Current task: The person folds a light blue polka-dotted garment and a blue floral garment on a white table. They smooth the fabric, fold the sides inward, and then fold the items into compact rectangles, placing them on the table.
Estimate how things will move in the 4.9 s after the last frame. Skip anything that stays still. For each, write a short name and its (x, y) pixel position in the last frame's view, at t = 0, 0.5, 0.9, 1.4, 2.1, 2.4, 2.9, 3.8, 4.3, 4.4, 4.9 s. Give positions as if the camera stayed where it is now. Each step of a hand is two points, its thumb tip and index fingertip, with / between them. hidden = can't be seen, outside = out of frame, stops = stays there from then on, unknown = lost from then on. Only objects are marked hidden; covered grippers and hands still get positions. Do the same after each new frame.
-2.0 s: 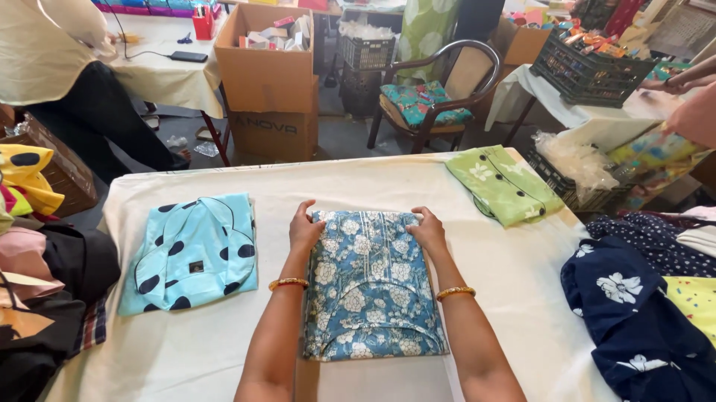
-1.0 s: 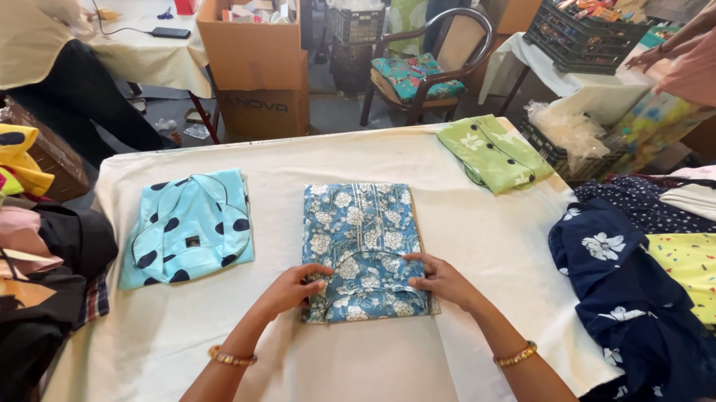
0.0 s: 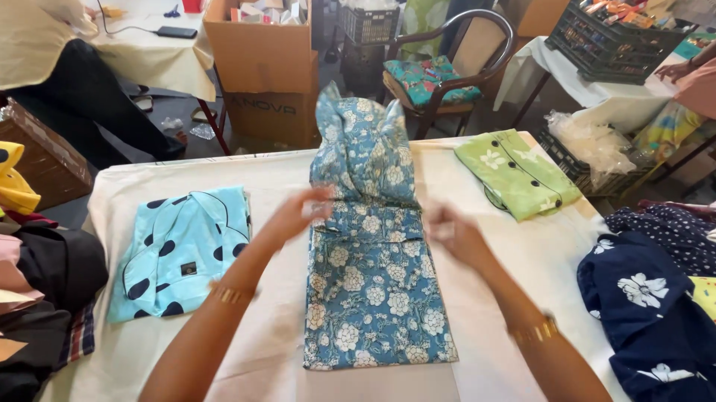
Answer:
blue floral garment: (371, 246) (374, 250) (379, 311) (376, 307) (378, 269) (373, 262) (375, 266) (371, 267) (373, 265) (373, 264) (379, 329)
left hand: (329, 210)/(331, 192) (330, 315)/(342, 301) outside (327, 319)/(339, 300) (341, 194)/(343, 175) (341, 175)/(340, 156) (325, 241)/(344, 222) (323, 380)/(356, 344) (316, 355)/(353, 330) (314, 346)/(342, 325) outside
right hand: (429, 234)/(433, 206) (438, 323)/(434, 294) outside/(463, 395) (442, 316)/(427, 300) (415, 202)/(414, 187) (396, 183)/(396, 156) (411, 243)/(403, 226) (444, 368)/(425, 342) (448, 353)/(427, 332) (450, 348)/(431, 331) outside

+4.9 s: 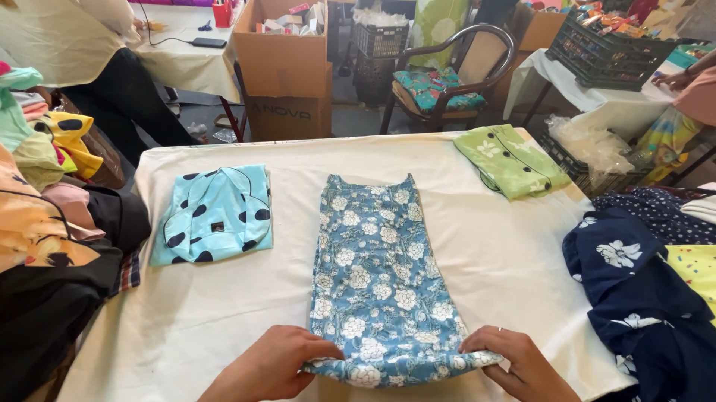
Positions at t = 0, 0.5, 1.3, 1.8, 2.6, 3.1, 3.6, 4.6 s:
blue floral garment: (380, 285) (379, 239) (374, 228) (375, 202) (366, 258) (366, 266) (370, 266) (372, 263)
left hand: (310, 372)/(337, 358) (327, 221)/(334, 201) (332, 185)/(325, 172) (334, 163)/(333, 156) (326, 246)/(335, 242) (356, 232)/(351, 209) (372, 238)/(369, 213) (330, 206)/(323, 189)
right hand: (482, 367)/(464, 350) (434, 219)/(434, 213) (406, 186)/(413, 177) (419, 160)/(421, 141) (420, 256)/(415, 231) (366, 241)/(371, 213) (371, 241)/(376, 214) (412, 210)/(419, 194)

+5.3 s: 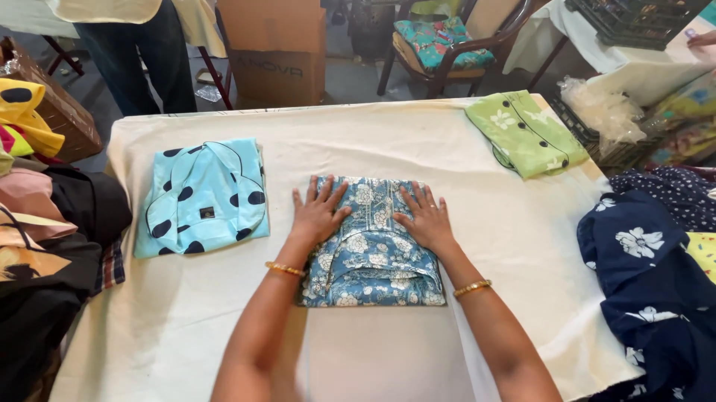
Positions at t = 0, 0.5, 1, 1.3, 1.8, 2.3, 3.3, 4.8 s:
blue floral garment: (370, 243) (367, 243) (372, 238) (368, 234) (358, 156) (328, 153) (324, 148) (324, 148)
light blue polka-dotted garment: (205, 198) (205, 198) (205, 198) (205, 198) (205, 198) (205, 198) (210, 193) (148, 100)
left hand: (351, 207)/(346, 182) (310, 275)/(314, 254) (326, 232)/(315, 203) (321, 233)/(321, 202) (310, 167)/(305, 123) (288, 159)/(281, 136) (175, 207)/(153, 197) (102, 113)/(90, 85)
right hand: (392, 215)/(402, 187) (431, 270)/(433, 253) (422, 236)/(429, 210) (411, 239)/(410, 202) (409, 166)/(410, 122) (368, 144)/(367, 126) (244, 207)/(250, 184) (194, 116)/(189, 96)

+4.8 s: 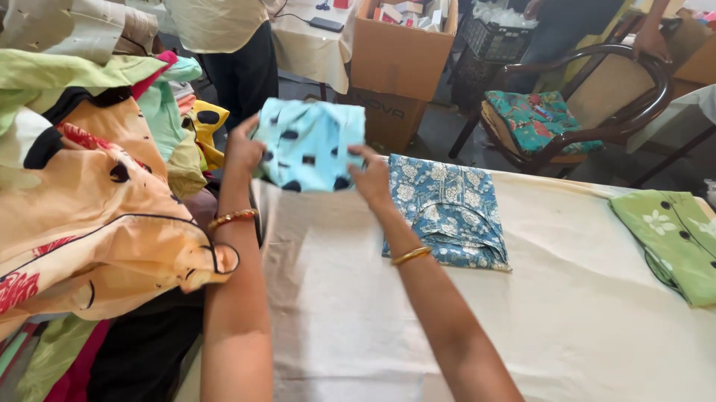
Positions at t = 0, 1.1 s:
light blue polka-dotted garment: (310, 145) (308, 182)
left hand: (265, 148)/(263, 120) (404, 195)/(412, 170)
right hand: (347, 169)/(348, 149) (480, 208)/(492, 182)

